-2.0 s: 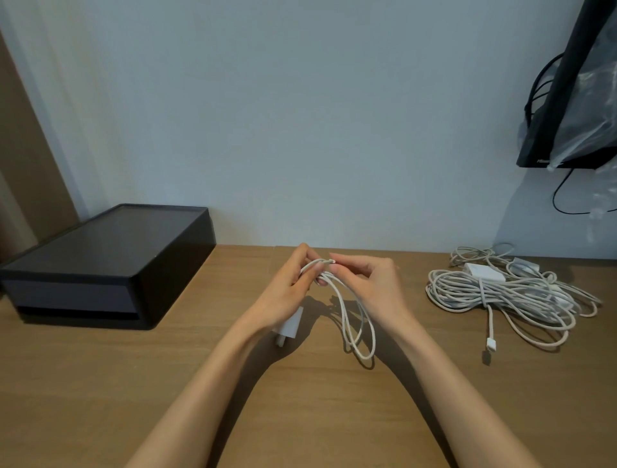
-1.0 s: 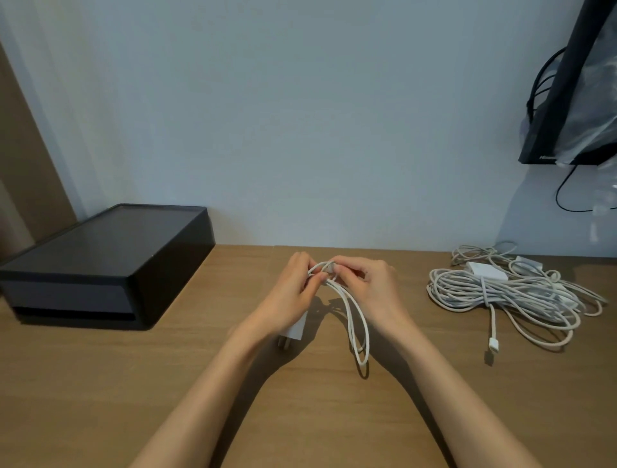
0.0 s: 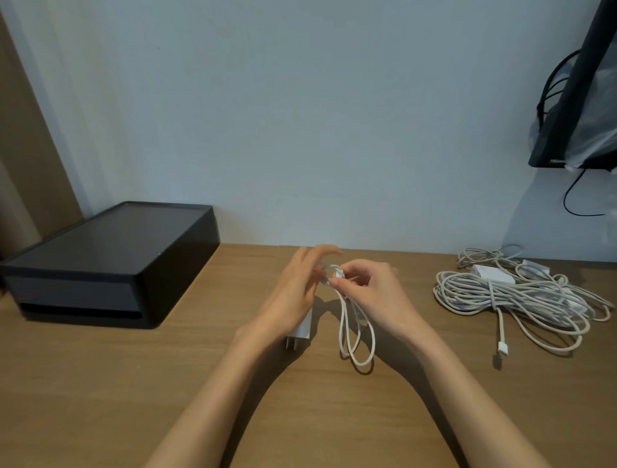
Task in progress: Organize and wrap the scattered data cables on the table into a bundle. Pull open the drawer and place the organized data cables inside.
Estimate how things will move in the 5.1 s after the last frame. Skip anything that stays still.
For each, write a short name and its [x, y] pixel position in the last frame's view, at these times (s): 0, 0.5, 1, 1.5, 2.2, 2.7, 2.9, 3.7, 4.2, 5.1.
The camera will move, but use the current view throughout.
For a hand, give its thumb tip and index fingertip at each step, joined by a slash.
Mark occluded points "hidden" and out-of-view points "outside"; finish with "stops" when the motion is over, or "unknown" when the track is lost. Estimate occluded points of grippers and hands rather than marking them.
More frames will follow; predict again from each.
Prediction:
white charger with short bundled cable: [334, 277] [335, 282] [325, 287] [322, 287] [322, 287] [324, 282] [321, 289] [340, 282] [349, 273] [349, 273]
left hand: [324, 273]/[342, 257] [330, 274]/[339, 267] [317, 269]/[323, 271] [318, 269]/[322, 273] [307, 265]/[318, 274] [305, 266]/[313, 273] [310, 275]/[316, 281] [341, 304]/[328, 274] [307, 255]/[305, 236] [52, 196]/[67, 183]
right hand: [330, 278]/[330, 281] [334, 281]/[331, 277] [333, 296]/[331, 286] [326, 282]/[324, 286] [335, 290]/[336, 295] [334, 272]/[331, 270] [328, 294]/[326, 286] [356, 283]/[355, 271] [348, 260]/[342, 249] [218, 183]/[205, 178]

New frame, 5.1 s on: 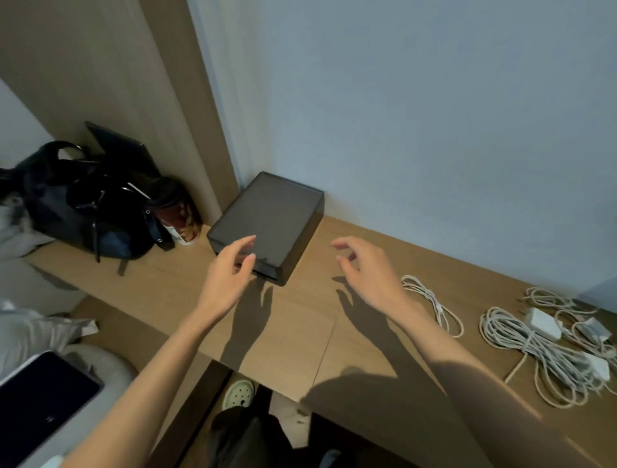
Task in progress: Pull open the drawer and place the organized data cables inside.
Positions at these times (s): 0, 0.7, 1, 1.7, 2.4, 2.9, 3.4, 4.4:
dark gray plastic drawer: [258, 269] [249, 263] [251, 265] [241, 276] [232, 294] [225, 300] [219, 305] [219, 305]
left hand: [253, 253]/[255, 234] [218, 255]/[223, 257] [222, 255]/[228, 259] [203, 272]/[205, 284] [180, 301]/[178, 313] [167, 319]/[161, 327] [205, 283]/[217, 272] [407, 297]/[388, 285]
right hand: [338, 256]/[330, 243] [250, 283]/[252, 273] [250, 276]/[264, 273] [224, 290]/[244, 301] [222, 328]/[229, 341] [212, 343]/[212, 358] [261, 315]/[266, 313] [432, 295]/[432, 288]

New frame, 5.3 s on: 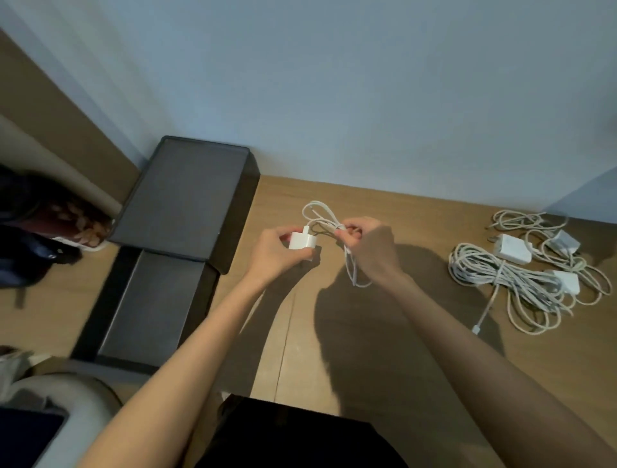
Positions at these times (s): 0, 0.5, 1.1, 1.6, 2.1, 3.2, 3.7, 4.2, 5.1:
white charger with short bundled cable: [328, 225] [166, 249] [154, 282] [156, 283] [137, 284] [153, 268] [159, 264] [170, 267] [170, 267]
left hand: [315, 250]/[305, 228] [146, 284]/[140, 260] [137, 292]/[139, 273] [118, 291]/[135, 265] [102, 274]/[121, 260] [124, 288]/[142, 260] [135, 292]/[142, 254] [122, 275]/[139, 248] [427, 271]/[433, 244]
right hand: [336, 229]/[335, 235] [173, 259]/[177, 263] [153, 290]/[153, 298] [161, 282]/[167, 287] [133, 302]/[150, 273] [148, 315]/[157, 274] [165, 305]/[167, 266] [173, 298]/[179, 278] [465, 310]/[455, 283]

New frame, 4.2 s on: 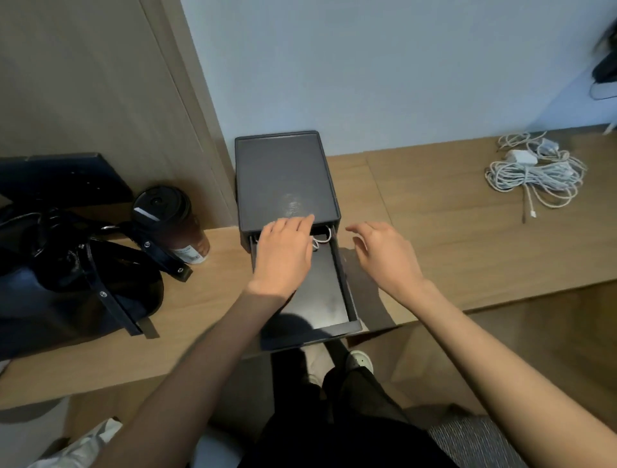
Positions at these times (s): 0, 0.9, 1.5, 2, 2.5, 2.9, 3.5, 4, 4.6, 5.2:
large coiled white cable bundle: [532, 177] [532, 177] [529, 178] [511, 189] [498, 217] [496, 215] [472, 195] [386, 225] [319, 278] [282, 283]
left hand: [309, 234]/[309, 210] [520, 165]/[510, 149] [552, 159]/[539, 144] [537, 185]/[526, 159] [543, 222]/[510, 194] [527, 209]/[508, 191] [512, 193]/[493, 176] [420, 238]/[404, 214] [354, 297]/[326, 274] [292, 297]/[267, 279]
right hand: [359, 238]/[349, 226] [546, 187]/[530, 174] [595, 166]/[582, 155] [560, 183]/[548, 157] [548, 207]/[530, 188] [544, 198]/[535, 192] [522, 184]/[523, 180] [439, 222]/[444, 207] [361, 271]/[347, 252] [317, 286]/[303, 267]

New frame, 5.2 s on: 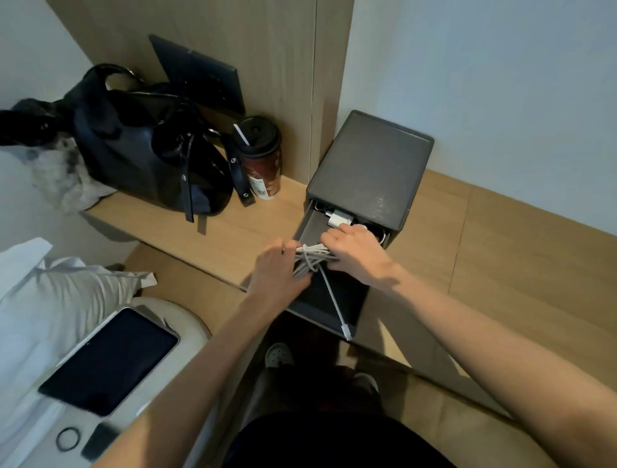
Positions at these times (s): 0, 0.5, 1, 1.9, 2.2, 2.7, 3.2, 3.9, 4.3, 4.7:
large coiled white cable bundle: [314, 256] [325, 250] [328, 253] [326, 253] [324, 249] [337, 244] [333, 233] [330, 233] stops
left hand: [310, 269]/[300, 242] [315, 277]/[309, 234] [325, 266]/[312, 233] [323, 273]/[306, 236] [323, 258]/[303, 220] [334, 257]/[302, 205] [321, 241]/[301, 204] [322, 248]/[317, 214] [325, 248]/[314, 214] [321, 254]/[312, 223]
right hand: [338, 275]/[336, 252] [337, 261]/[334, 235] [345, 248]/[335, 225] [358, 255]/[336, 233] [348, 251]/[334, 227] [336, 281]/[347, 274] [343, 250]/[347, 255] [359, 260]/[341, 233] [354, 246]/[339, 218] [359, 250]/[346, 225]

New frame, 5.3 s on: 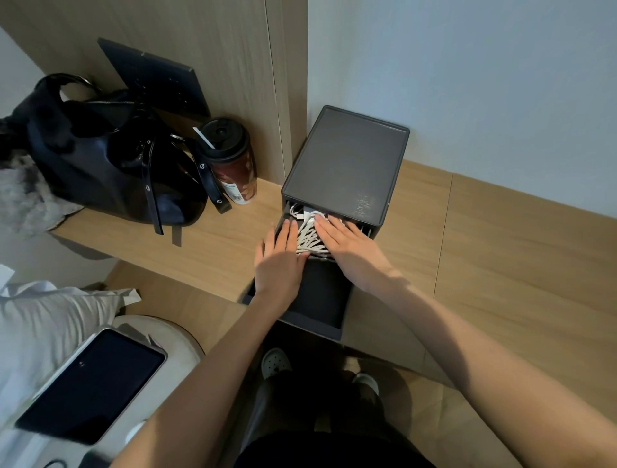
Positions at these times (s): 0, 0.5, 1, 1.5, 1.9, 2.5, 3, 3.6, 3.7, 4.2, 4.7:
large coiled white cable bundle: [309, 239] [290, 250] stops
white charger with loosely knotted cable: hidden outside outside outside outside [601, 287] [583, 290] [493, 244] [466, 238] [328, 237] [304, 254]
left hand: [304, 249]/[290, 218] [346, 258]/[335, 224] [495, 254]/[495, 220] outside outside outside outside [581, 281]/[554, 255] [548, 274]/[522, 252] [357, 268]/[346, 252] [327, 276]/[313, 291]
right hand: [343, 243]/[318, 212] [392, 254]/[377, 231] [536, 276]/[528, 248] outside outside outside outside [615, 269]/[605, 250] [570, 261]/[569, 246] [376, 246]/[367, 229] [328, 262]/[332, 256]

